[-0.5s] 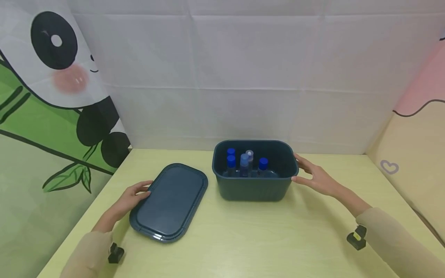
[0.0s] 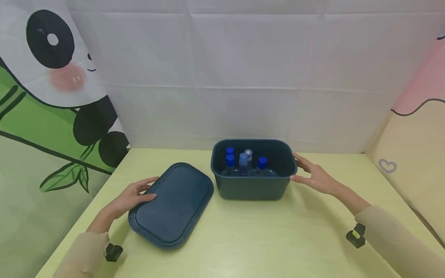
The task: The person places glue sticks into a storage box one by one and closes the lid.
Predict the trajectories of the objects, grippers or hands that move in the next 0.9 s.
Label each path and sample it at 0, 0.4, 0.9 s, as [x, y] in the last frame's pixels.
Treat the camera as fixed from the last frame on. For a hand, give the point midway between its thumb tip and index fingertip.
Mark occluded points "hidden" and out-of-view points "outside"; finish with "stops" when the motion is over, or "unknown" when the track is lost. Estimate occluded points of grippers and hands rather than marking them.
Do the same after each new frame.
dark blue plastic box lid: [171, 205] [162, 194] [176, 174]
left hand: [153, 186] [142, 175] [151, 155]

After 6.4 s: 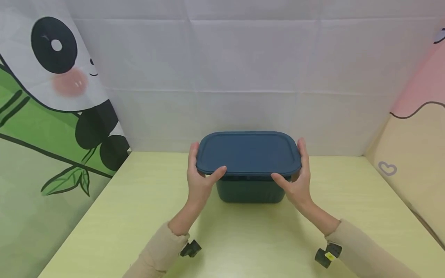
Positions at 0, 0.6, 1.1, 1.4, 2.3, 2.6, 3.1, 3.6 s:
dark blue plastic box lid: [249, 153] [251, 148] [251, 143] [252, 144] [253, 153] [252, 155] [253, 157] [253, 159]
left hand: [203, 153] [210, 153] [208, 152] [207, 150] [212, 148] [211, 149] [211, 153] [212, 155]
right hand: [280, 155] [279, 150] [283, 143] [283, 139] [281, 145] [279, 147] [280, 152] [280, 153]

